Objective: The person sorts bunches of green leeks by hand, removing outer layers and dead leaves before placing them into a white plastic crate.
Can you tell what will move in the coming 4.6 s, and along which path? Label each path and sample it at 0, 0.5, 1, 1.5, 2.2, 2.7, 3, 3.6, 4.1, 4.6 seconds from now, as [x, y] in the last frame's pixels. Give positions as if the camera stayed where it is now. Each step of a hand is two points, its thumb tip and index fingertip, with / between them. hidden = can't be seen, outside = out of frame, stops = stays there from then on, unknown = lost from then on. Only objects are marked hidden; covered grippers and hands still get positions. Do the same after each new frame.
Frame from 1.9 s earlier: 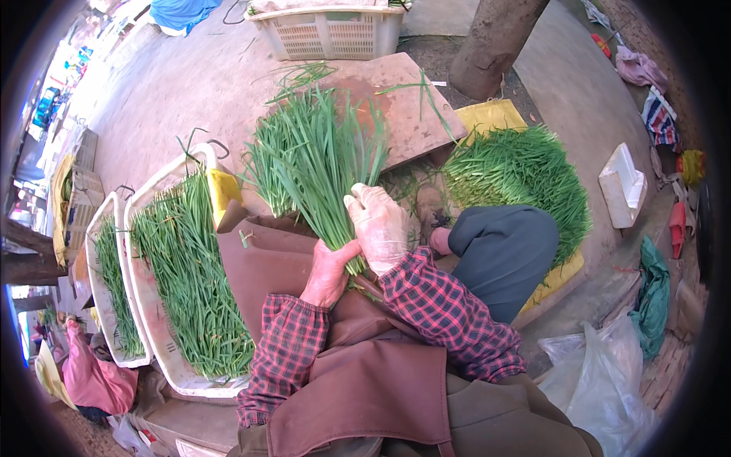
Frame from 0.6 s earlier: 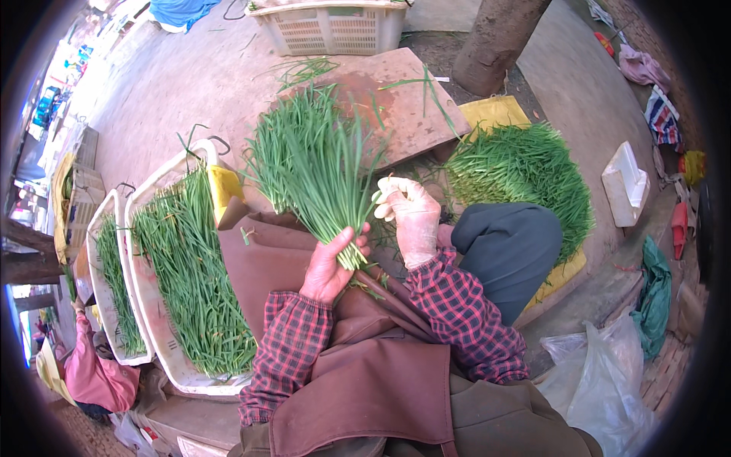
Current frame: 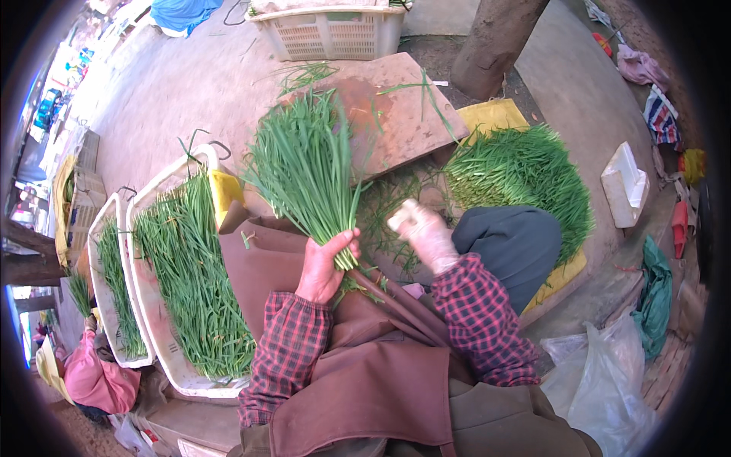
bunch of green leeks: [320, 192] [352, 191] [366, 197] [329, 221] [302, 287] [307, 305] [320, 308] stops
left hand: [353, 233]/[352, 224] [363, 256]/[347, 225] [373, 266]/[330, 211] [340, 287]/[343, 268] [300, 352]/[303, 341] [294, 372]/[299, 355] [301, 372]/[306, 359] [303, 370]/[308, 358] stops
right hand: [399, 213]/[400, 204] [348, 225]/[347, 205] [349, 222]/[349, 209] [349, 230]/[343, 223] [405, 214]/[394, 209] [345, 281]/[358, 271] [370, 243]/[369, 245] [333, 284]/[343, 272] [338, 286]/[350, 268] [360, 264]/[364, 276]

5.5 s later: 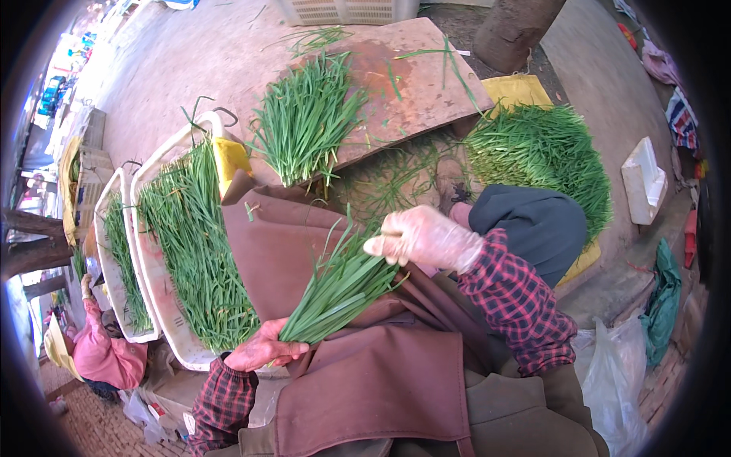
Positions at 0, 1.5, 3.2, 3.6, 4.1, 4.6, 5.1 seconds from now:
right hand: [370, 244]/[393, 250] [365, 251]/[350, 231] [410, 189]/[416, 181] [361, 222]/[361, 225] [399, 198]/[395, 189] [393, 207]/[389, 216] [366, 235]/[377, 234]

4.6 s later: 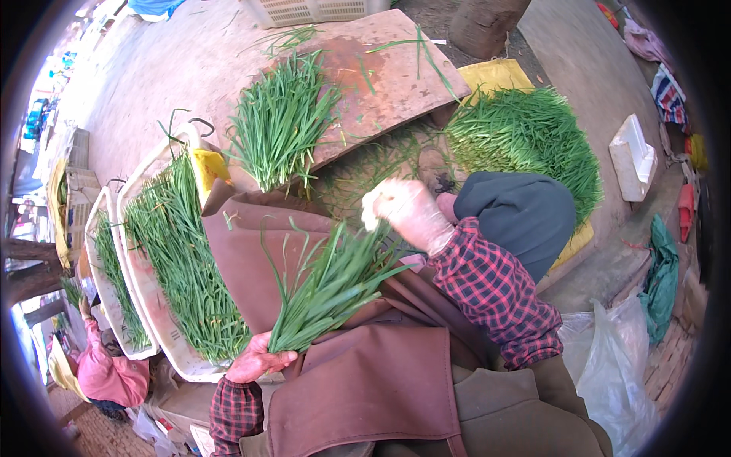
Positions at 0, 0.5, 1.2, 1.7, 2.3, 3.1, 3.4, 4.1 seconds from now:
bunch of green leeks: [324, 292] [324, 295] [324, 295] [320, 302] [311, 288] [282, 268] [276, 224] [283, 237]
left hand: [294, 357]/[298, 346] [293, 359]/[299, 345] [296, 357]/[300, 348] [295, 357]/[299, 346] [291, 361]/[293, 348] [275, 344]/[280, 331] [233, 299]/[228, 266] [226, 287]/[231, 255]
right hand: [370, 204]/[367, 214] [344, 235]/[357, 233] [360, 235]/[352, 214] [330, 259]/[331, 250] [368, 228]/[375, 230] [398, 180]/[394, 179] [392, 182]/[392, 166] [364, 204]/[354, 192]

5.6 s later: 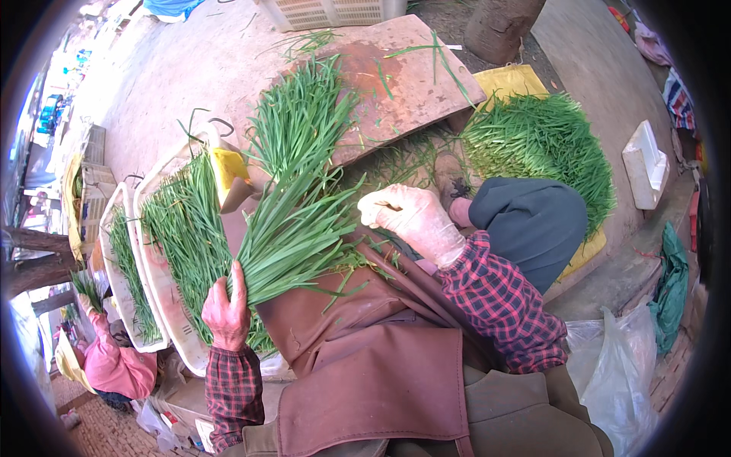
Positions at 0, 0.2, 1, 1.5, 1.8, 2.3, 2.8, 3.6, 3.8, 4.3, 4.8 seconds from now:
bunch of green leeks: [288, 242] [291, 245] [288, 255] [300, 265] [301, 266] [294, 266] [301, 269] [309, 274] [311, 276] [244, 223] [327, 260]
left hand: [232, 292]/[235, 263] [235, 290]/[239, 264] [233, 296]/[231, 274] [239, 302]/[239, 286] [239, 301]/[238, 286] [237, 300]/[236, 283] [241, 300]/[240, 285] [245, 303]/[247, 288] [246, 303]/[249, 289] [254, 300]/[247, 288] [317, 334]/[312, 323]
right hand: [372, 213]/[367, 211] [345, 221]/[354, 223] [411, 191]/[407, 188] [378, 207]/[381, 222] [411, 179]/[409, 181] [381, 228]/[384, 245] [367, 205]/[363, 199] [391, 159]/[381, 158] [363, 169]/[355, 173] [413, 165]/[413, 169] [419, 171]/[413, 169]

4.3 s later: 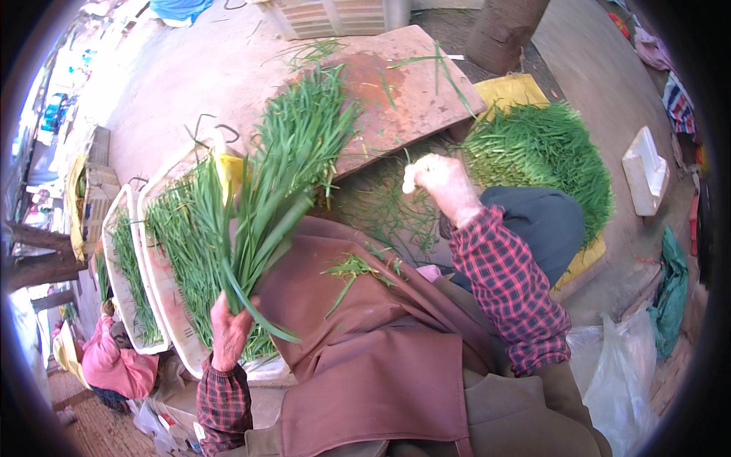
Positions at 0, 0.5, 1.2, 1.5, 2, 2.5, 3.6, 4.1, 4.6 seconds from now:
bunch of green leeks: [249, 228] [329, 266] [322, 268] [324, 271] [317, 269] [323, 270] [307, 267] [300, 218] [351, 142]
left hand: [257, 304]/[250, 292] [319, 338]/[314, 327] [313, 341]/[310, 331] [317, 341]/[314, 334] [311, 341]/[311, 330] [313, 344]/[314, 334] [300, 335]/[305, 322] [317, 284]/[313, 271] [348, 216]/[341, 203]
right hand: [414, 174]/[413, 178] [419, 179]/[413, 178] [384, 206]/[381, 189] [354, 220]/[359, 215] [405, 176]/[400, 164] [397, 179]/[388, 177] [419, 154]/[409, 152] [349, 238]/[336, 230] [370, 213]/[368, 190]

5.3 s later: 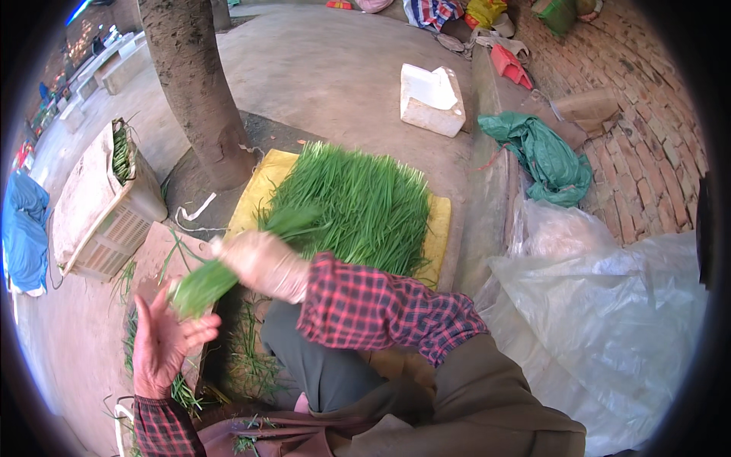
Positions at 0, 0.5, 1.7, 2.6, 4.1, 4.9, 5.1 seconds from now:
bunch of green leeks: [242, 263] [355, 180] hidden hidden hidden hidden hidden
loose pile of untrimmed leeks: [183, 388] [183, 388] [183, 388] [145, 381] [165, 347] [170, 343] [170, 339]
left hand: [146, 295]/[182, 285] [177, 371]/[183, 367] [173, 394]/[176, 402] [184, 387]/[183, 384] [182, 386]/[175, 382] [182, 389]/[184, 389] [190, 387]/[190, 386]
right hand: [231, 263]/[221, 243] [343, 164]/[357, 169] [196, 385]/[196, 379] [192, 369]/[204, 362] [191, 394]/[192, 388] [201, 346]/[203, 345] [208, 369]/[208, 365]

